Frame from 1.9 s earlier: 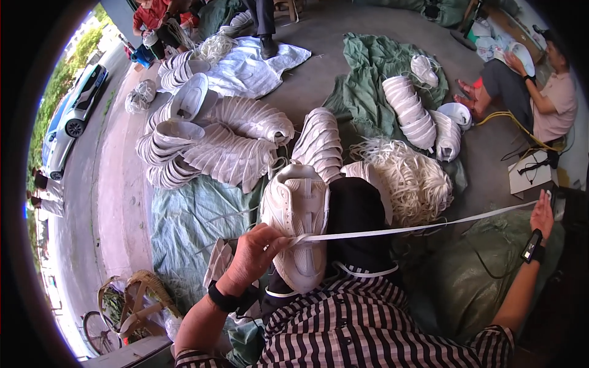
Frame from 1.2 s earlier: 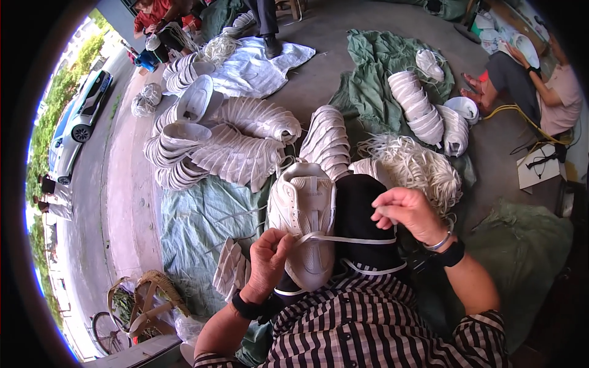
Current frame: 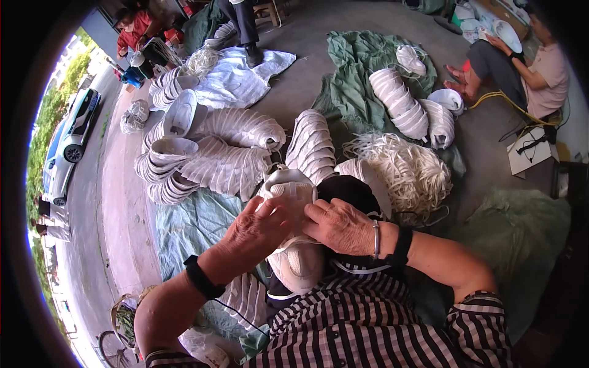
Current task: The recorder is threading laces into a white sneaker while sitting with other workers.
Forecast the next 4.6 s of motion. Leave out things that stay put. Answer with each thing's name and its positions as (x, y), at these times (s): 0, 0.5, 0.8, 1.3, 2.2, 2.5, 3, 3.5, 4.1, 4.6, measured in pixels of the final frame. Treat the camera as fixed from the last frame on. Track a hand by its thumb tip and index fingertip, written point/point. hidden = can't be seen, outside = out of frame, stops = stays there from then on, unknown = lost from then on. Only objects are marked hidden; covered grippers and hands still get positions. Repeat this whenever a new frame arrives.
flat white shoelace: (299, 242) (307, 241) (305, 239) (320, 240) (320, 239) (296, 235) (291, 234) (292, 236) (300, 233) (301, 232)
left hand: (277, 239)/(291, 221) (285, 231)/(295, 219) (309, 210)/(306, 201) (318, 227)/(317, 209) (310, 206)/(311, 212) (280, 208)/(281, 216) (142, 210)/(150, 211) (193, 223)/(195, 223) (286, 246)/(284, 237) (275, 249)/(280, 237)
right hand: (317, 230)/(314, 225) (323, 235)/(319, 227) (325, 234)/(319, 226) (332, 231)/(328, 226) (341, 235)/(338, 229) (314, 218)/(308, 214) (372, 170)/(369, 184) (374, 176)/(369, 184) (327, 189)/(324, 194) (338, 184)/(333, 187)

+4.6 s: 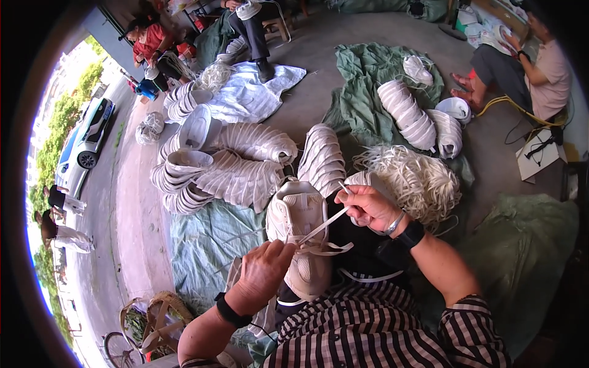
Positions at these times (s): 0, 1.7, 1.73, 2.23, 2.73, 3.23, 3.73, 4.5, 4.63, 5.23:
left hand: (284, 258)/(289, 247) (177, 210)/(178, 202) (176, 213)/(177, 205) (224, 250)/(224, 246) (292, 253)/(298, 243) (275, 241)/(279, 235) (283, 249)/(284, 251) (289, 239)/(285, 245) (292, 237)/(286, 238) (292, 248)/(309, 230)
right hand: (345, 197)/(340, 199) (326, 237)/(322, 231) (330, 226)/(328, 219) (399, 226)/(402, 232) (348, 216)/(340, 209) (332, 236)/(337, 234) (329, 240)/(332, 242) (333, 237)/(332, 235) (337, 234)/(333, 230) (333, 237)/(334, 233)

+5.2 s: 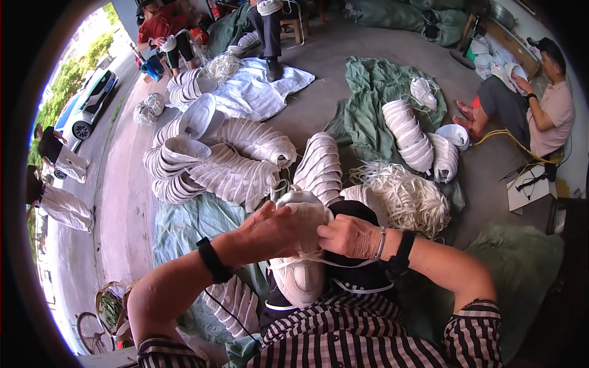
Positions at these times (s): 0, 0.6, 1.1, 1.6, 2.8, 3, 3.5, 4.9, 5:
flat white shoelace: (306, 260) (304, 258) (294, 255) (307, 257) (304, 244) stops
left hand: (287, 254)/(306, 237) (307, 243)/(313, 227) (291, 218)/(290, 225) (315, 252)/(327, 243) (287, 242)/(282, 248) (283, 245)/(276, 241) (265, 238)/(261, 237) (169, 204)/(169, 198) (169, 202)/(170, 196)
right hand: (329, 246)/(330, 243) (320, 247)/(321, 243) (295, 246)/(289, 237) (320, 218)/(311, 248) (353, 215)/(356, 216) (379, 202)/(379, 204) (325, 268)/(330, 266) (334, 229)/(332, 237) (339, 226)/(338, 228)

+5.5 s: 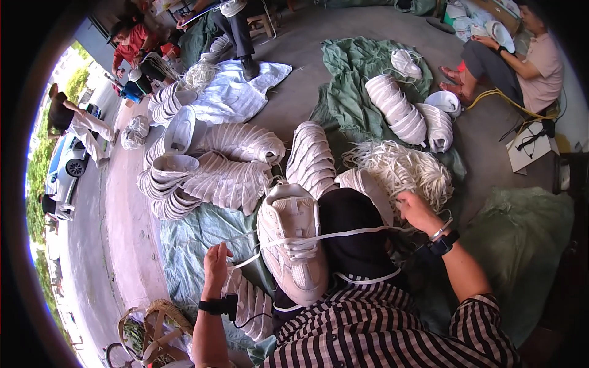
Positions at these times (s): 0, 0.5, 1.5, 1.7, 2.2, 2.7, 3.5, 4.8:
flat white shoelace: (298, 242) (302, 245) (296, 245) (299, 245) (299, 244) (301, 247) (308, 243) (314, 237)
left hand: (222, 244)/(228, 255) (276, 246)/(281, 258) (273, 249)/(280, 260) (274, 244)/(281, 258) (276, 239)/(273, 237) (283, 245)/(287, 234) (285, 238)/(289, 229) (288, 236)/(290, 227)
right hand: (398, 200)/(396, 200) (329, 231)/(331, 228) (317, 231)/(320, 233) (322, 235)/(323, 236) (324, 232)/(318, 227) (318, 232)/(318, 228) (318, 158)/(312, 168) (336, 202)/(334, 201)

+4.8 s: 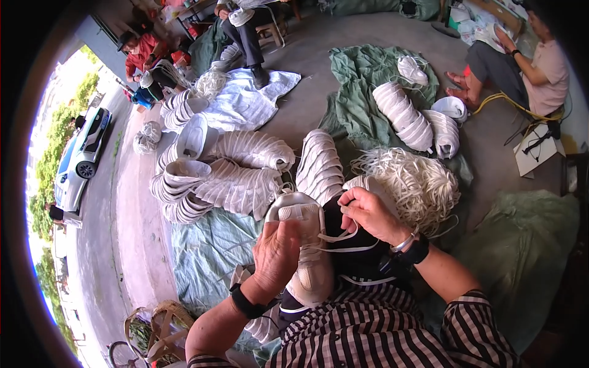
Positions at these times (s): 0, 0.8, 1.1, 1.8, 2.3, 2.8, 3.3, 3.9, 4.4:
flat white shoelace: (321, 241) (324, 239) (326, 239) (327, 242) (307, 247) (307, 251) (304, 248) (298, 239) (304, 242)
left hand: (296, 240)/(298, 230) (304, 237)/(307, 231) (313, 240)/(316, 236) (318, 252)/(324, 239) (292, 237)/(298, 227) (302, 241)/(300, 233) (300, 266)/(303, 280) (219, 222)/(234, 208) (218, 249)/(225, 241)
right hand: (342, 207)/(340, 206) (314, 221)/(317, 221) (313, 222)/(315, 222) (318, 226)/(322, 223) (320, 233)/(321, 232) (314, 230)/(312, 227) (327, 243)/(331, 229) (352, 187)/(357, 214) (424, 179)/(415, 180)

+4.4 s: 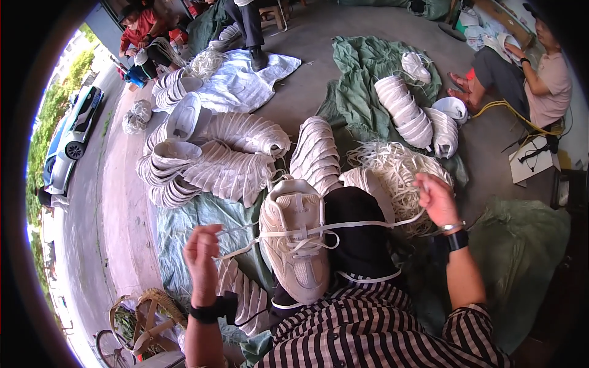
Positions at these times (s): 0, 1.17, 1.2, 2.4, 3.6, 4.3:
left hand: (209, 240)/(217, 230) (280, 232)/(272, 225) (281, 232)/(274, 225) (224, 231)/(228, 228) (279, 239)/(276, 244) (284, 232)/(278, 233)
right hand: (427, 178)/(418, 178) (349, 219)/(351, 218) (361, 209)/(362, 210) (373, 221)/(371, 222) (330, 227)/(334, 228) (330, 221)/(330, 216)

